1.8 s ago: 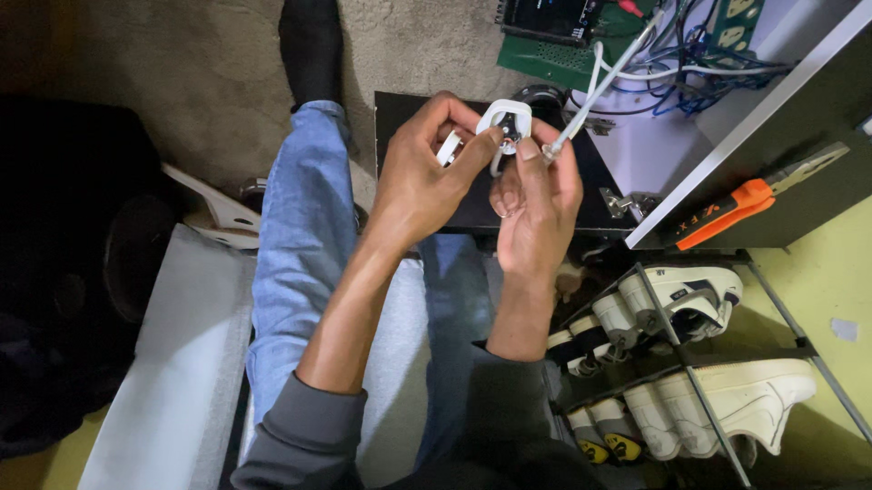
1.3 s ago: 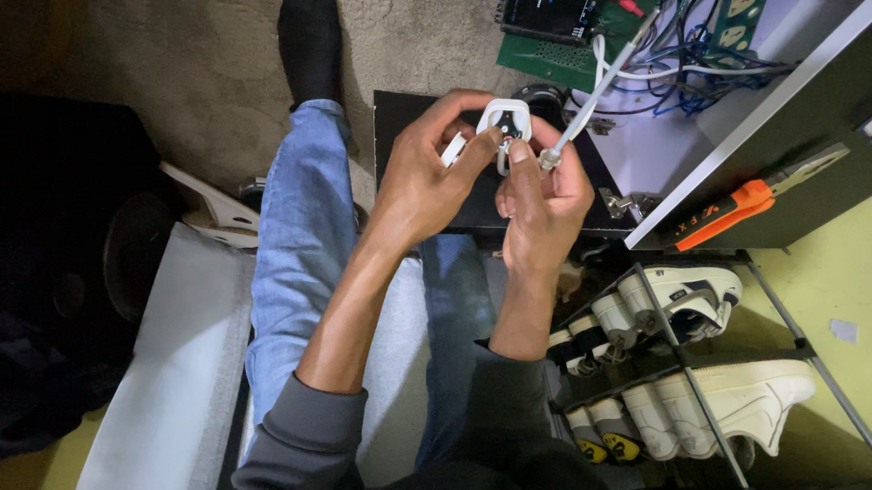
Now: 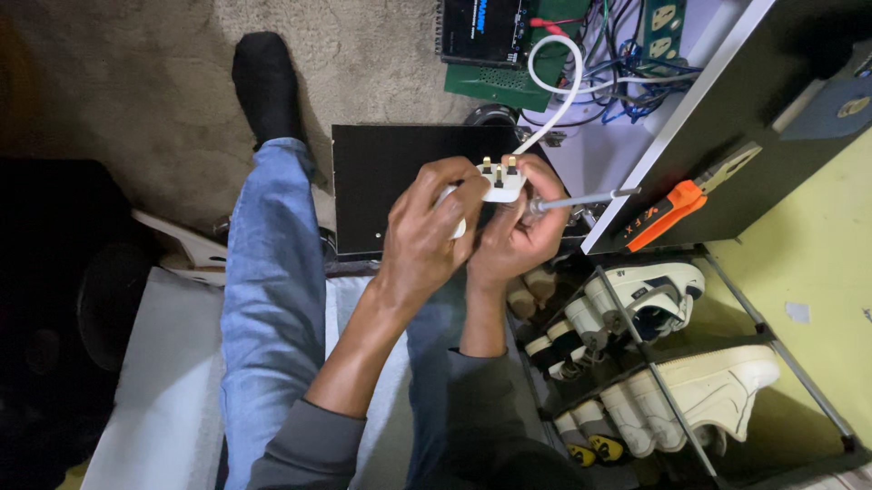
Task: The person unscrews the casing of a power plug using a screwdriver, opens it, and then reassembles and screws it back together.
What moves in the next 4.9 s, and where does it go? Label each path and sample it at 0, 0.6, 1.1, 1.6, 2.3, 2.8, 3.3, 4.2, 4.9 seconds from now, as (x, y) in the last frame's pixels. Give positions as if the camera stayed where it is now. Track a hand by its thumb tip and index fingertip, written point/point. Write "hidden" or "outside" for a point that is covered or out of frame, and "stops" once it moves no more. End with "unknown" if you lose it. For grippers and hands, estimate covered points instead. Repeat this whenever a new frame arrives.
white plug body with cord: (500, 182) (483, 152) (481, 154) (474, 150) (465, 151) (455, 150) (458, 148) (452, 145) (457, 149)
white plug cover: (454, 218) (430, 181) (434, 181) (427, 175) (422, 173) (415, 170) (421, 168) (411, 157) (411, 168)
clear-handled screwdriver: (572, 201) (552, 143) (547, 143) (543, 131) (531, 146) (512, 129) (499, 173) hidden (514, 133)
left hand: (475, 202)/(480, 179) (468, 169)/(468, 136) (466, 172)/(464, 141) (461, 166)/(459, 141) (451, 165)/(445, 139) (448, 161)/(437, 151) (448, 157)/(436, 155) (453, 167)/(440, 165) (454, 163)/(439, 151)
right hand: (516, 180)/(530, 167) (497, 165)/(504, 152) (494, 167)/(503, 154) (492, 167)/(497, 150) (485, 164)/(488, 152) (469, 166)/(478, 160) (472, 162)/(468, 156) (472, 160)/(464, 154) (473, 166)/(479, 162)

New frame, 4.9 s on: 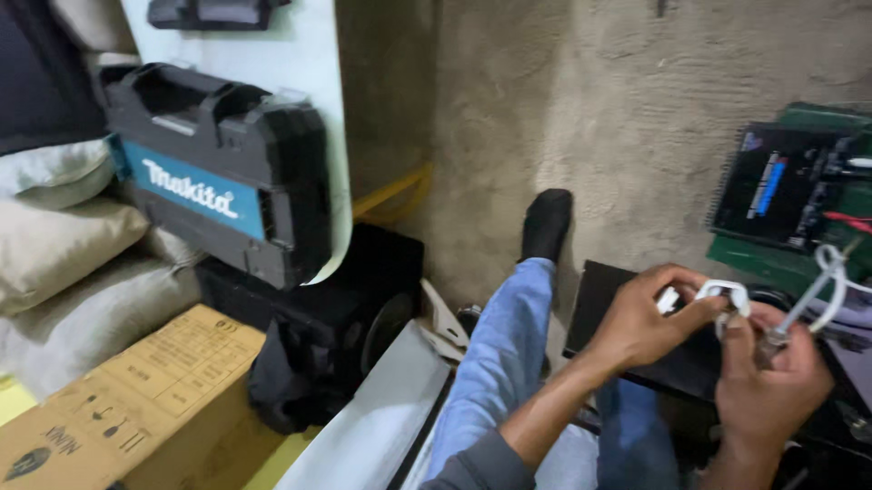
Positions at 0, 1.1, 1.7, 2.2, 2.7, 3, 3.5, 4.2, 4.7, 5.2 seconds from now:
white plug body with cord: (723, 299) (757, 311) (767, 311) (773, 309) (783, 306) (779, 307) (769, 304) (753, 303) stops
white plug cover: (668, 299) (670, 288) (680, 295) (683, 296) (702, 294) (684, 307) (692, 302) (688, 317) (689, 317) (681, 311)
clear-handled screwdriver: (801, 305) (849, 328) (863, 334) outside outside outside (871, 328) (846, 319) stops
left hand: (718, 308)/(701, 295) (698, 300)/(687, 275) (667, 267)/(701, 283) (668, 259)/(706, 285) (689, 274)/(715, 272) (683, 283)/(711, 294) (703, 294)/(728, 294) (743, 327)/(744, 296) (744, 324)/(744, 295) (720, 301)/(740, 298)
right hand: (737, 322)/(744, 321) (768, 329)/(782, 322) (775, 330)/(791, 323) (787, 331)/(796, 324) (798, 331)/(799, 320) (792, 330)/(801, 319) (781, 327)/(791, 319) (768, 327)/(776, 315) stops

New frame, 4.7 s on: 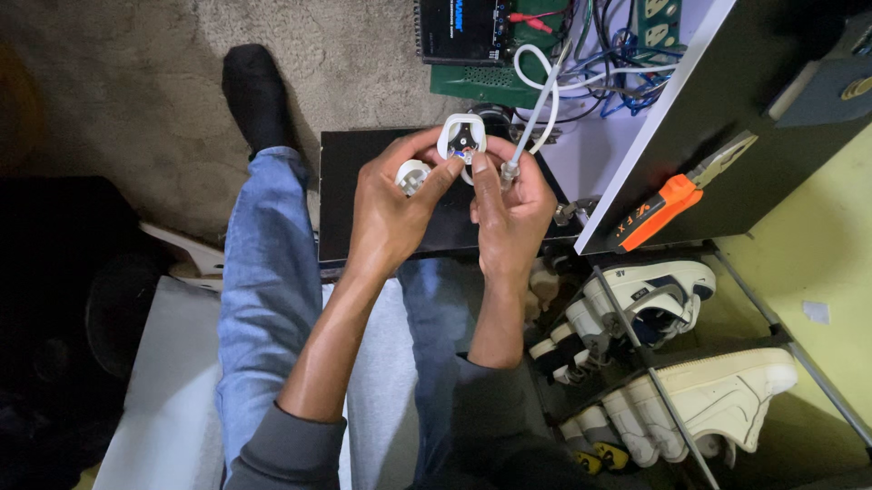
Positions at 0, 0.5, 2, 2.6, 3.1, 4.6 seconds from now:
white plug body with cord: (462, 137) (466, 141) (446, 151) (443, 160) (443, 131) (439, 133)
white plug cover: (413, 177) (406, 173) (397, 170) (414, 171) (414, 159) (469, 187)
clear-handled screwdriver: (531, 122) (532, 128) (503, 134) (493, 141) (487, 157) (521, 177)
left hand: (458, 165)/(451, 134) (432, 149)/(452, 137) (440, 159)/(430, 145) (443, 163)/(441, 161) (432, 141)/(442, 137) (432, 142)/(434, 108)
right hand: (479, 157)/(484, 143) (481, 158)/(486, 143) (460, 164)/(465, 154) (469, 186)/(480, 162) (439, 196)/(455, 175) (473, 202)/(484, 187)

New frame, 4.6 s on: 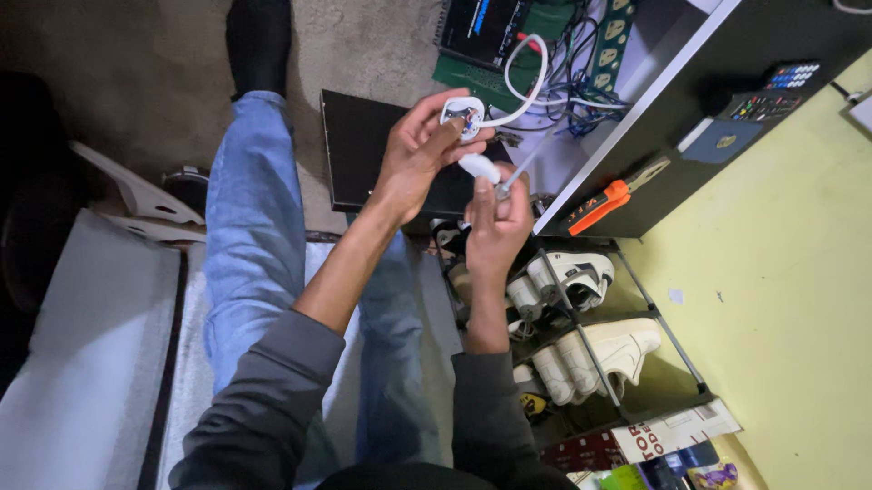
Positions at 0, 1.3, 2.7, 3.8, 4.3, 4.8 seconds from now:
white plug body with cord: (463, 117) (465, 132) (483, 132) (497, 144) (481, 155) (479, 152)
white plug cover: (478, 167) (505, 161) (488, 148) (498, 150) (481, 158) (476, 154)
clear-handled screwdriver: (523, 166) (544, 162) (528, 138) (528, 143) (528, 149) (520, 141)
left hand: (459, 123)/(460, 95) (464, 135)/(476, 121) (467, 133)/(488, 127) (478, 154)/(488, 135) (479, 163)/(472, 146) (470, 155)/(473, 138)
right hand: (481, 180)/(488, 170) (515, 168)/(522, 154) (492, 154)/(510, 134) (502, 156)/(510, 138) (492, 162)/(504, 144) (479, 165)/(496, 146)

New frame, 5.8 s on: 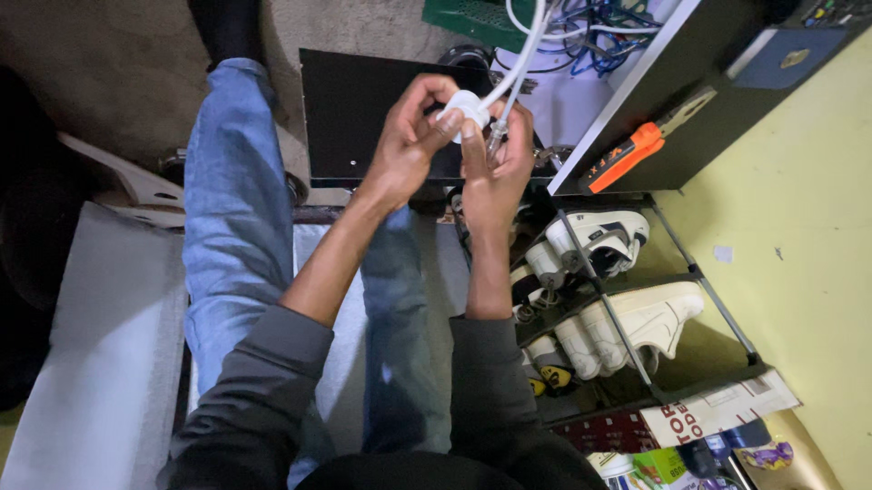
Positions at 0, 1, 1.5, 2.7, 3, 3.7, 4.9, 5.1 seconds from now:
white plug body with cord: (465, 113) (457, 115) (466, 110) (466, 104) (468, 105) (465, 112) (483, 110) (486, 114)
white plug cover: (465, 116) (451, 113) (458, 109) (450, 97) (453, 97) (455, 103) (478, 102) (478, 108)
clear-handled screwdriver: (512, 98) (508, 99) (505, 95) (522, 89) (517, 83) (508, 86) (536, 98) (537, 103)
left hand: (461, 113)/(459, 93) (443, 95)/(460, 98) (452, 93)/(467, 92) (462, 113)/(466, 94) (465, 117)/(470, 97) (464, 125)/(470, 93) (473, 128)/(476, 86) (477, 135)/(480, 90)
right hand: (468, 122)/(486, 105) (466, 133)/(486, 94) (463, 134)/(486, 91) (494, 102)/(494, 82) (484, 105)/(486, 88) (484, 106)/(479, 89) (480, 127)/(507, 95) (486, 127)/(503, 100)

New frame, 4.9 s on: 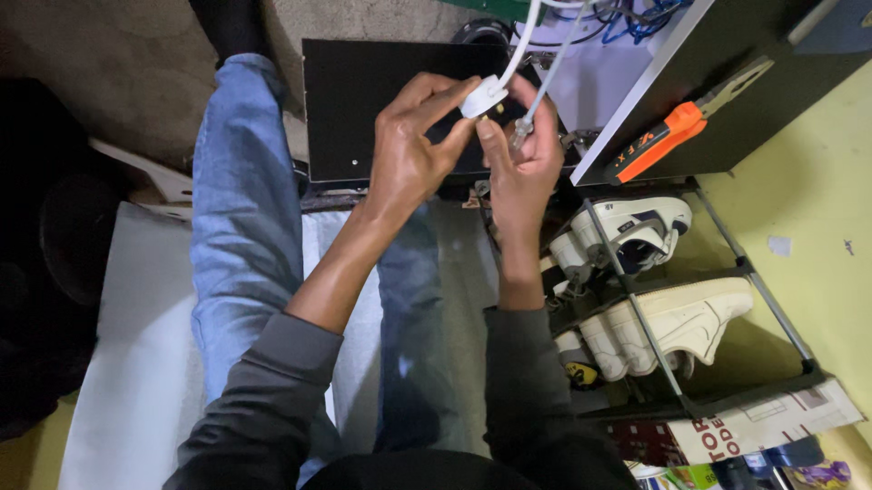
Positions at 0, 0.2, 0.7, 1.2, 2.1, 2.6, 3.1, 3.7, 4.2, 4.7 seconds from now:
white plug body with cord: (486, 101) (491, 105) (502, 116) (499, 118) (500, 119) (500, 115) (495, 113) (500, 113) (499, 114) (493, 106)
white plug cover: (480, 93) (481, 99) (490, 113) (487, 115) (488, 114) (487, 111) (481, 108) (481, 111) (486, 109) (483, 100)
clear-handled screwdriver: (545, 84) (548, 89) (538, 91) (535, 90) (533, 93) (530, 86) (519, 84) (535, 84) (537, 91) (525, 94)
left hand: (475, 121)/(476, 76) (481, 129)/(481, 80) (483, 138)/(487, 98) (482, 137)/(485, 95) (483, 136)/(486, 95) (484, 131)/(487, 89) (479, 124)/(484, 86) stops
right hand: (483, 120)/(513, 82) (491, 119)/(510, 87) (496, 136)/(515, 92) (495, 136)/(512, 91) (495, 136)/(511, 91) (495, 132)/(513, 88) (493, 126)/(506, 83) (498, 126)/(514, 83) (493, 128)/(510, 86) (486, 127)/(509, 86)

